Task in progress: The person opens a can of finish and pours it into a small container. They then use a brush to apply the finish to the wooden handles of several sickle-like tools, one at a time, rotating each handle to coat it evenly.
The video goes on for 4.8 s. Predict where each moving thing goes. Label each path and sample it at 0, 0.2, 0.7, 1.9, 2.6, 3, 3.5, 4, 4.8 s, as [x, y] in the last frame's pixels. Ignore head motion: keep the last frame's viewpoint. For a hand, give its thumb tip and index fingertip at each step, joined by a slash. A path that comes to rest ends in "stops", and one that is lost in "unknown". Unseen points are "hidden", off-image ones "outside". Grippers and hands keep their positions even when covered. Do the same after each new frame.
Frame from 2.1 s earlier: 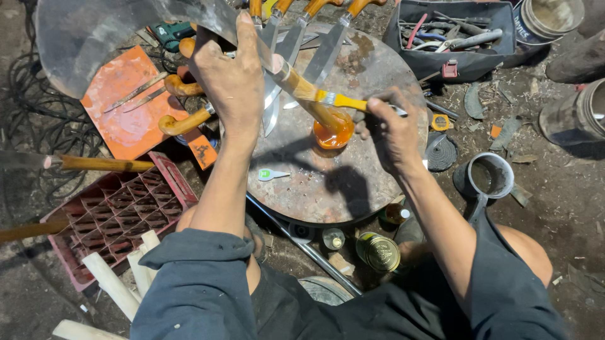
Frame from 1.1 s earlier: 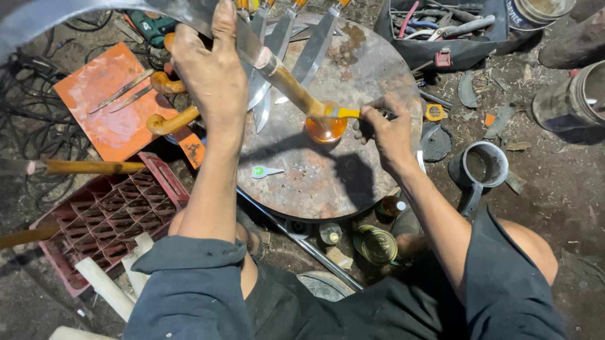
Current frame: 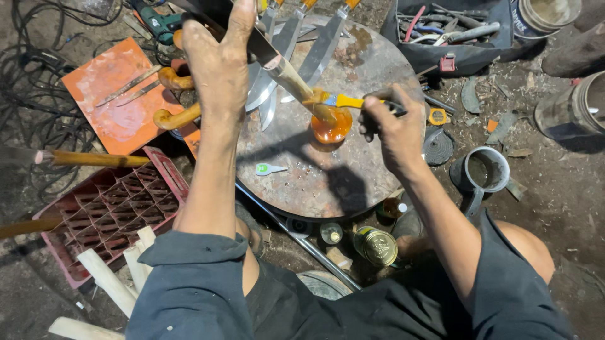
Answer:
yellow-handled paintbrush: [348, 101] [361, 86] [352, 98] [349, 124] [354, 100] [363, 93] [377, 88] [366, 94] [354, 109]
sickle with straight wooden handle: [278, 67] [279, 69] [281, 69] [274, 77] [283, 77] [285, 73] [292, 73] [295, 75] [291, 71]
left hand: [246, 4]/[236, 31] [250, 3]/[247, 33] [250, 2]/[241, 33] [238, 23]/[232, 54] [251, 17]/[244, 27] [254, 9]/[252, 38] [263, 4]/[258, 23] [272, 8]/[271, 29] [267, 4]/[249, 14]
right hand: [369, 101]/[370, 105] [390, 87]/[390, 90] [377, 96]/[376, 97] [349, 127]/[354, 120] [377, 97]/[377, 100] [393, 95]/[393, 97] [407, 92]/[407, 94] [395, 94]/[395, 95] [377, 108]/[375, 109]

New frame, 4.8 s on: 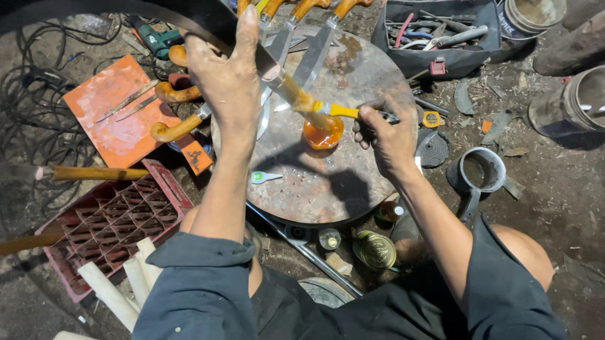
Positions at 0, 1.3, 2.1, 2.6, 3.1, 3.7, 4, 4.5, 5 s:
yellow-handled paintbrush: [342, 111] [345, 104] [355, 91] [348, 124] [343, 127] [340, 131] [337, 133] [341, 126] [345, 120]
sickle with straight wooden handle: [276, 77] [274, 81] [276, 81] [269, 85] [262, 86] [260, 87] [260, 90] [267, 90] [263, 82]
left hand: [249, 15]/[233, 25] [246, 33]/[251, 56] [244, 32]/[238, 35] [232, 38]/[230, 36] [207, 26]/[217, 24] [213, 36]/[228, 34] [218, 38]/[215, 24] [226, 36]/[237, 31] [206, 25]/[212, 25]
right hand: [364, 110]/[363, 110] [371, 101]/[371, 102] [382, 93]/[383, 94] [361, 121]/[362, 124] [343, 129]/[348, 123] [340, 128]/[344, 127] [340, 128]/[345, 125] [348, 122]/[354, 121] [354, 116]/[359, 116]

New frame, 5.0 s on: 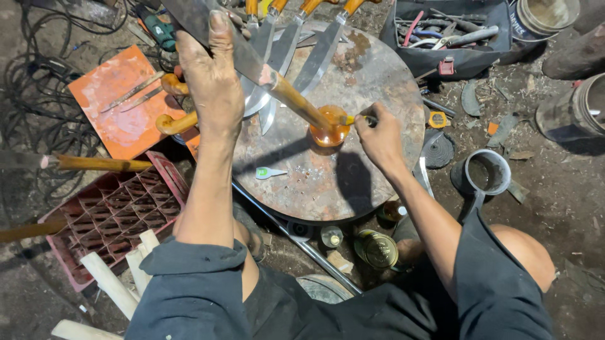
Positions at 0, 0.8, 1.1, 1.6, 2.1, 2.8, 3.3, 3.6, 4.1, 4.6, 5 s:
yellow-handled paintbrush: [350, 120] [355, 95] [363, 98] [351, 116] [365, 93] [357, 132] [367, 91] [350, 95] [347, 101] [358, 135] [367, 101]
sickle with straight wooden handle: [271, 80] [285, 80] [287, 81] [286, 80] [292, 79] [285, 76] stops
left hand: [217, 21]/[222, 21] [252, 15]/[252, 32] [254, 15]/[260, 18] [253, 14]/[262, 20] [263, 22]/[265, 19] [247, 10]/[239, 0] [237, 9]/outside [242, 14]/outside [245, 14]/outside [269, 14]/outside [262, 33]/[260, 41]
right hand: [359, 117]/[364, 116] [385, 98]/[384, 99] [390, 100]/[390, 101] [371, 117]/[368, 118] [398, 98]/[397, 100] [369, 131]/[370, 132] [400, 93]/[398, 95] [378, 98]/[377, 98] [375, 104]/[377, 104] [369, 134]/[370, 135] [394, 103]/[393, 105]

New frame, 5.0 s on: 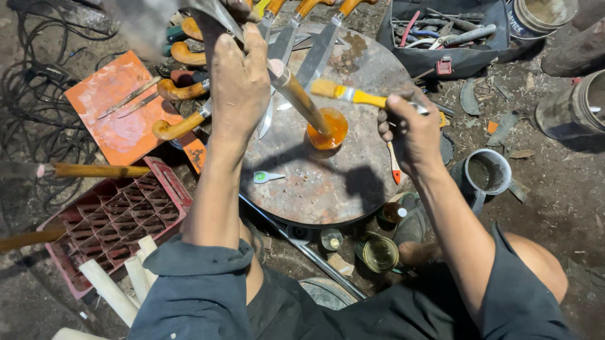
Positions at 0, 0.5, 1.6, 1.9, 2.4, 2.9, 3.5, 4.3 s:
yellow-handled paintbrush: [365, 98] [344, 103] [351, 101] [355, 118] [364, 119] [358, 122] [368, 117] [359, 119]
sickle with straight wooden handle: [281, 76] [280, 76] [287, 72] [266, 70] [161, 69] [156, 75] [202, 55] [237, 62]
left hand: [256, 30]/[255, 39] [257, 37]/[256, 49] [257, 31]/[246, 54] [230, 29]/[231, 45] [79, 42]/[62, 35] [71, 50]/[53, 40] [121, 16]/[104, 20] [179, 16]/[176, 41]
right hand: [392, 100]/[391, 101] [371, 104]/[371, 104] [378, 102]/[378, 102] [373, 117]/[373, 118] [377, 118]/[379, 117] [373, 122]/[374, 120] [376, 120]/[379, 117] [367, 121]/[370, 118]

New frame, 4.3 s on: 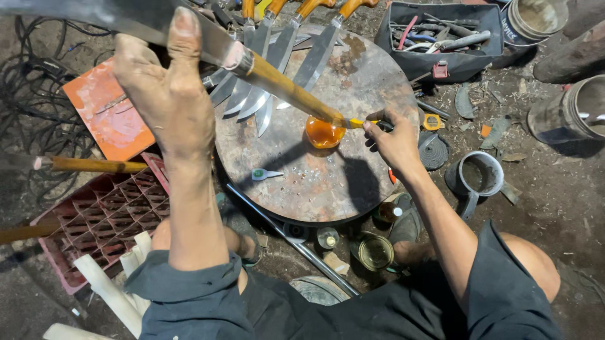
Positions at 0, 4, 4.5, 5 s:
sickle with straight wooden handle: [243, 61] [41, 249] stops
sickle with pale wooden handle: hidden outside outside [157, 327]
left hand: [187, 12]/[182, 38] outside [154, 339]/outside [179, 329]/[164, 329]

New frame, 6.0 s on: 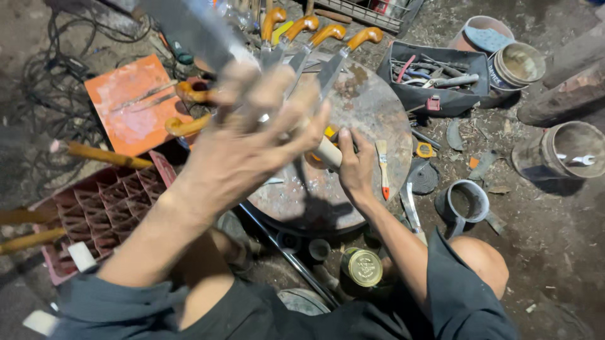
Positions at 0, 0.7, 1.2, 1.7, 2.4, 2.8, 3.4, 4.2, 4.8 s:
yellow-handled paintbrush: [331, 133] [345, 108] [344, 127] [333, 143] [332, 127] [335, 140] [331, 126] [330, 130] [323, 136]
sickle with pale wooden handle: [284, 118] [216, 64] [240, 74] [251, 76] [239, 70] [244, 70] [248, 73] [254, 73] [255, 71]
left hand: [279, 135]/[298, 106] outside [174, 0]/[204, 12] [200, 12]/[230, 32] [185, 3]/[209, 23] [185, 3]/[206, 22] [199, 6]/[228, 23] [207, 5]/[235, 28] [207, 7]/[237, 31]
right hand: [344, 133]/[336, 140] [356, 114]/[354, 110] [353, 123]/[354, 126] [335, 137]/[340, 139] [352, 126]/[351, 128] [342, 139]/[344, 143] [348, 124]/[346, 129] [346, 128]/[346, 133] [328, 134]/[332, 138]

